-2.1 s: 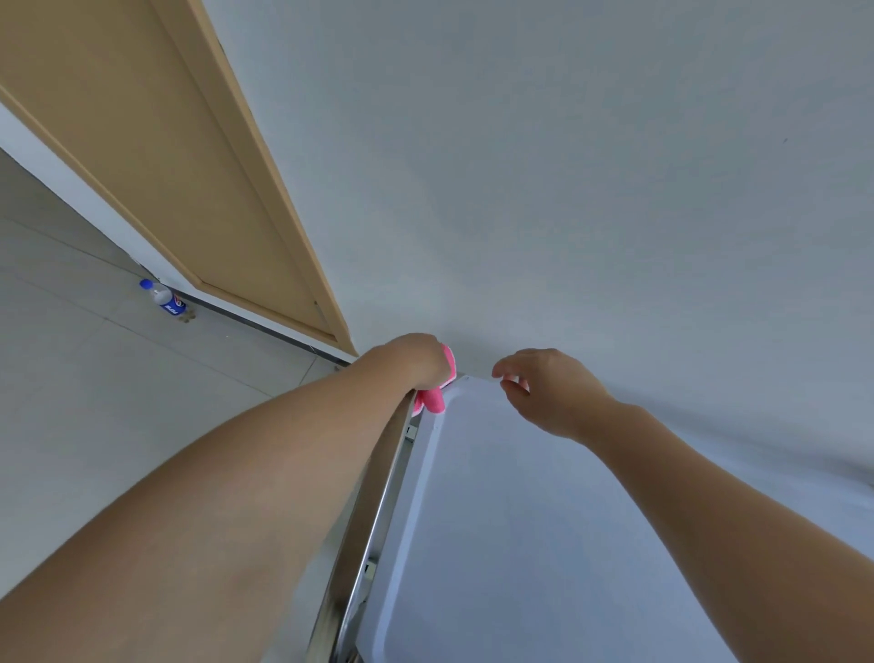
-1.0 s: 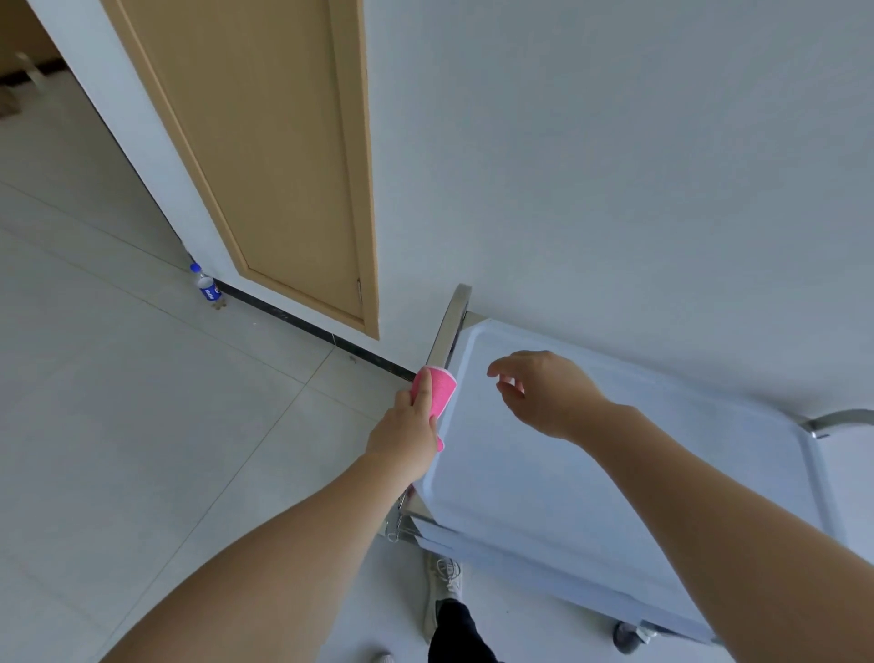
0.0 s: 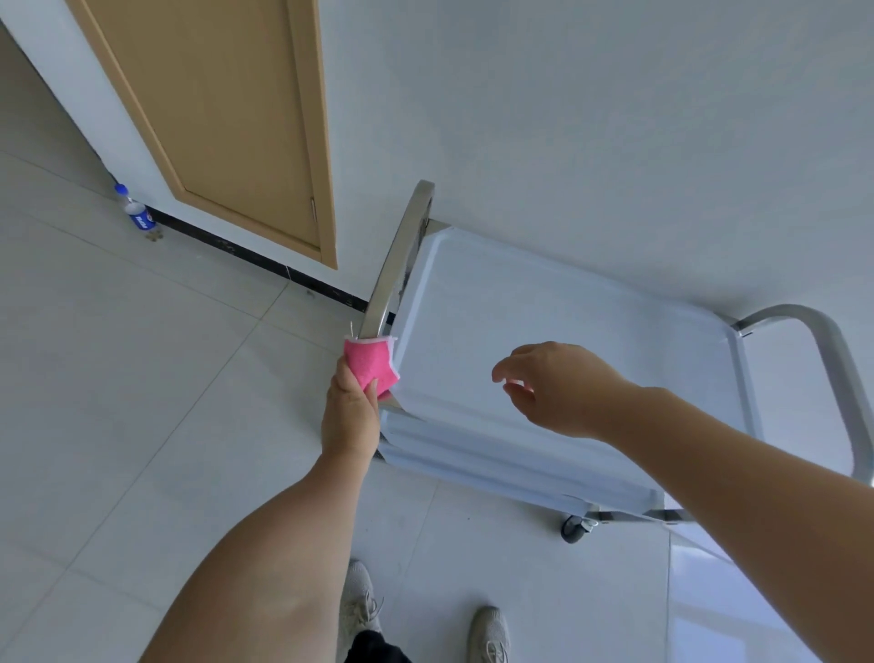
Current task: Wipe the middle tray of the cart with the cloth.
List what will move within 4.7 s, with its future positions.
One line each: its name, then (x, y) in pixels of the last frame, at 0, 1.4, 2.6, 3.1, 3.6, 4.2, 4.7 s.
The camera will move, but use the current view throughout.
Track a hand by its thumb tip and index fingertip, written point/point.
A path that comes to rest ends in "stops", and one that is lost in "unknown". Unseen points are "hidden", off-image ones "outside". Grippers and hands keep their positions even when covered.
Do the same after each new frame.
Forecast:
pink cleaning cloth: (371, 364) (564, 552) (593, 496) (590, 492) (627, 456) (640, 411) (613, 448)
left hand: (371, 379)/(345, 357) (502, 546)/(514, 541) (561, 485)/(567, 477) (535, 474)/(538, 472) (533, 473)/(534, 472) (537, 477)/(545, 469) (536, 485)/(542, 470)
right hand: (506, 375)/(486, 371) (614, 534)/(603, 533) (580, 497)/(575, 471) (587, 488)/(577, 465) (616, 443)/(614, 424) (628, 400)/(633, 386) (602, 437)/(600, 417)

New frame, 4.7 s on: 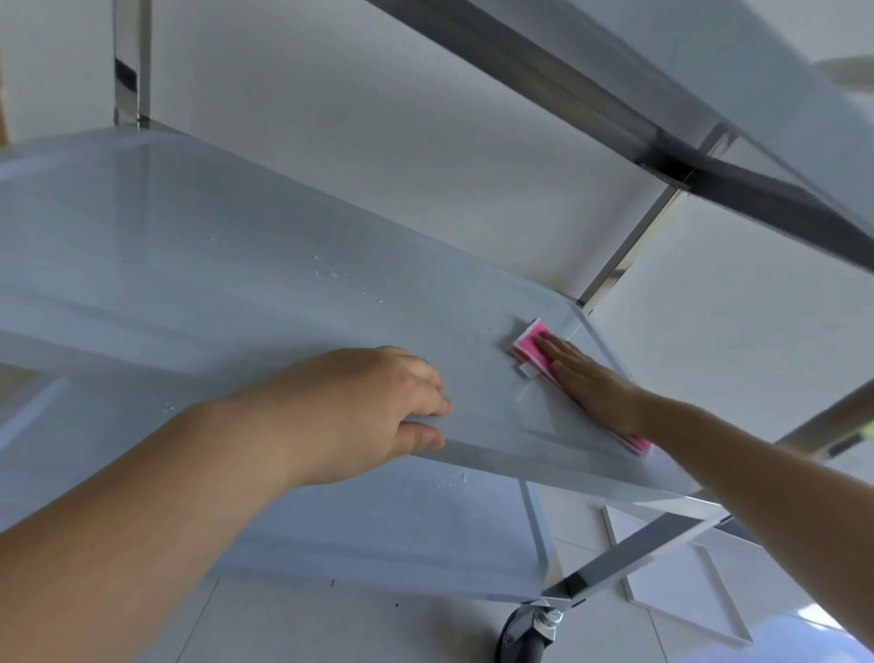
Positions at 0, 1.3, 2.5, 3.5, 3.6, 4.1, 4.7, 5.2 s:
pink cleaning cloth: (576, 383) (568, 315) (495, 412) (450, 269) (448, 266) (410, 289) (341, 370) (336, 286)
left hand: (449, 433)/(457, 405) (413, 399)/(448, 368) (364, 376)/(333, 385) (181, 371)/(235, 331) (183, 375)/(236, 332) (200, 388)/(227, 334) (114, 396)/(128, 342) (63, 345)/(99, 299)
right hand: (553, 362)/(537, 334) (553, 301)/(547, 297) (475, 395)/(438, 360) (430, 248)/(424, 234) (428, 245)/(423, 231) (382, 273)/(372, 247) (311, 345)/(271, 301) (310, 267)/(287, 235)

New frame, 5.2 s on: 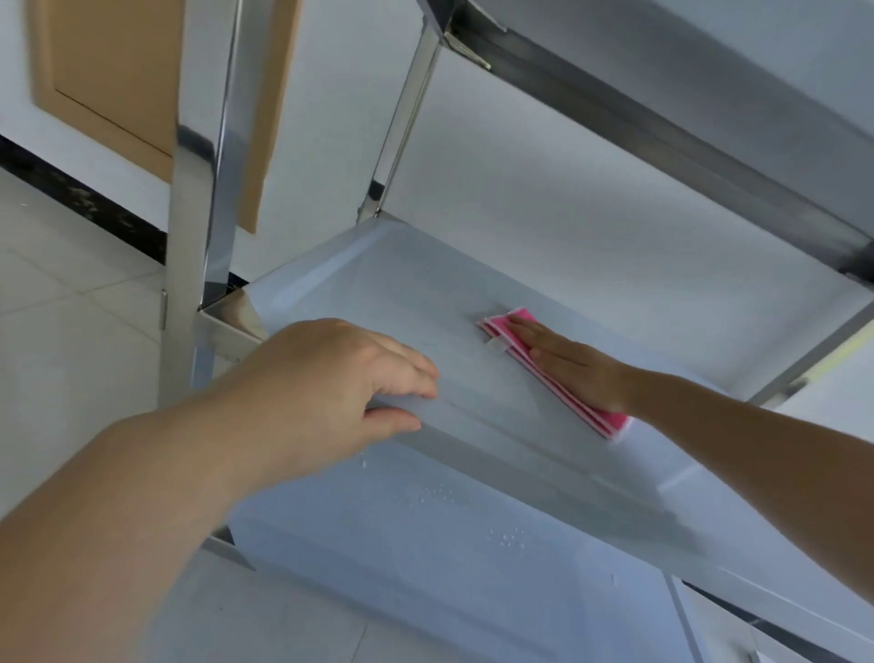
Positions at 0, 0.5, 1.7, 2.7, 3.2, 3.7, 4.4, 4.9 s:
pink cleaning cloth: (550, 373) (544, 316) (460, 395) (421, 254) (389, 253) (333, 333) (259, 352) (316, 364)
left hand: (420, 422)/(442, 386) (343, 393)/(359, 364) (334, 383)/(356, 353) (328, 366)/(362, 357) (307, 367)/(347, 358) (298, 365)/(194, 416) (214, 546)/(134, 571) (335, 601)/(277, 615)
right hand: (528, 354)/(509, 323) (524, 292)/(517, 280) (427, 375)/(398, 326) (394, 225)/(389, 229) (356, 228)/(331, 215) (291, 315)/(254, 266) (266, 395)/(188, 342) (293, 422)/(213, 365)

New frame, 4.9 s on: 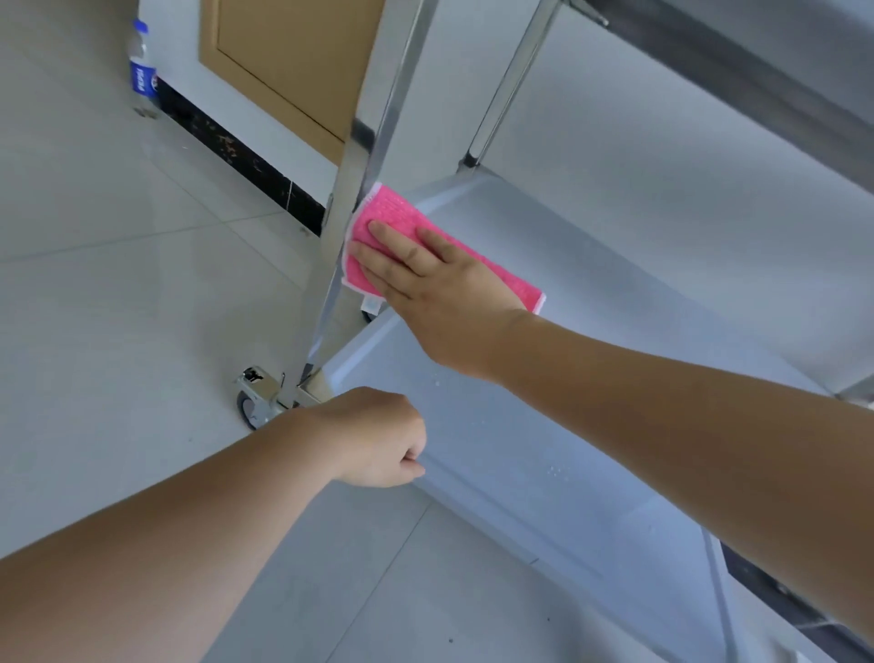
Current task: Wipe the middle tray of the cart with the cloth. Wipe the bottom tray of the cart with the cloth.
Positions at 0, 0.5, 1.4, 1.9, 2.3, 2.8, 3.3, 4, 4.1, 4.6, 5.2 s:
pink cleaning cloth: (430, 267) (530, 338) (726, 471) (866, 566) outside outside outside outside outside outside (723, 368)
left hand: (420, 453)/(382, 445) (467, 509)/(432, 500) (578, 548)/(546, 528) (700, 609)/(669, 585) outside outside outside outside outside outside (749, 357)/(713, 339)
right hand: (408, 309)/(359, 256) (502, 375)/(455, 318) (698, 500)/(651, 447) (830, 582)/(779, 540) outside/(866, 601) outside outside outside outside outside (784, 370)/(785, 351)

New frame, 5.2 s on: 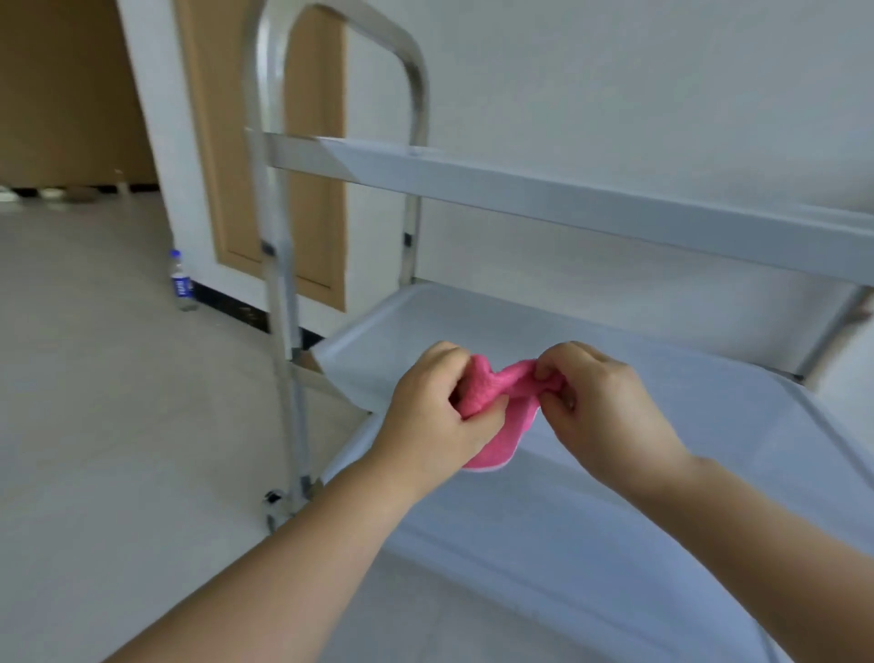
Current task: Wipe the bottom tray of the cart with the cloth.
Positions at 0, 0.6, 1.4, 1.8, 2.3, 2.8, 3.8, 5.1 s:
pink cleaning cloth: (500, 407) (269, 278) (287, 211) (298, 322) (238, 339) (391, 567) (608, 602) (696, 540)
left hand: (502, 397)/(476, 392) (260, 265)/(218, 262) (287, 194)/(261, 198) (302, 311)/(275, 303) (253, 321)/(220, 272) (360, 565)/(370, 513) (541, 572)/(542, 570) (551, 581)/(547, 588)
right hand: (559, 393)/(541, 383) (325, 273)/(300, 241) (374, 283)/(356, 260) (377, 338)/(359, 323) (281, 352)/(271, 311) (442, 544)/(419, 534) (601, 629)/(573, 579) (680, 538)/(675, 512)

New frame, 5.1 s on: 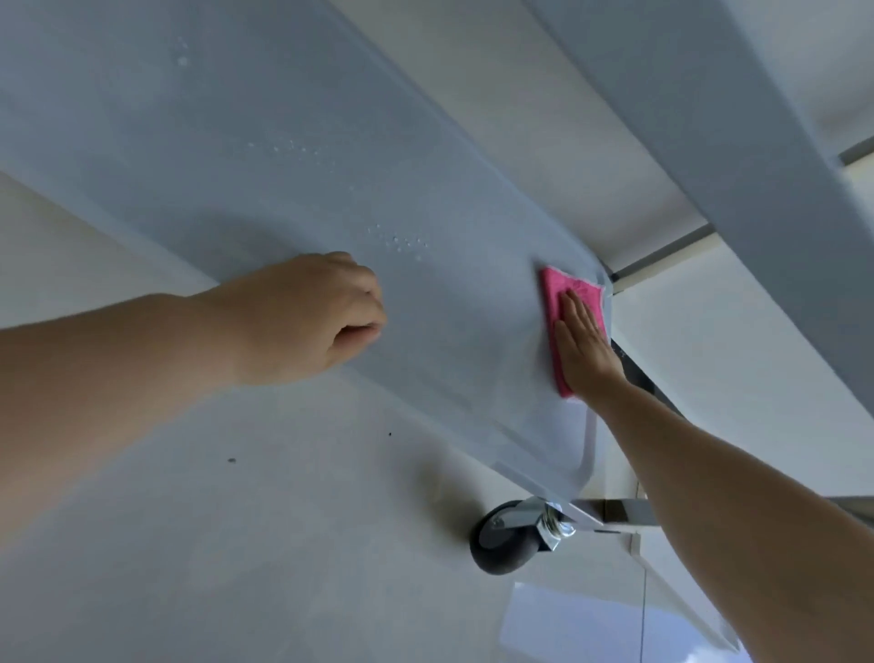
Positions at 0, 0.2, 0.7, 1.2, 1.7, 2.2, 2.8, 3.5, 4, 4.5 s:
pink cleaning cloth: (574, 328) (584, 292) (553, 281) (450, 383) (489, 310) (532, 234) (469, 229) (342, 298) (305, 244) (437, 161)
left hand: (379, 325)/(370, 334) (355, 334)/(358, 325) (345, 360)/(361, 318) (350, 352)/(368, 308) (250, 285)/(263, 259) (211, 277)/(231, 230) (211, 279)/(228, 233) (146, 233)/(168, 187) (112, 207)/(151, 179) (0, 155)/(43, 116)
right hand: (558, 322)/(565, 295) (564, 291)/(576, 264) (533, 285)/(543, 251) (437, 391)/(427, 334) (477, 309)/(472, 265) (517, 278)/(519, 224) (451, 234)/(452, 193) (325, 302)/(320, 243) (287, 252)/(267, 192) (430, 217)/(422, 155)

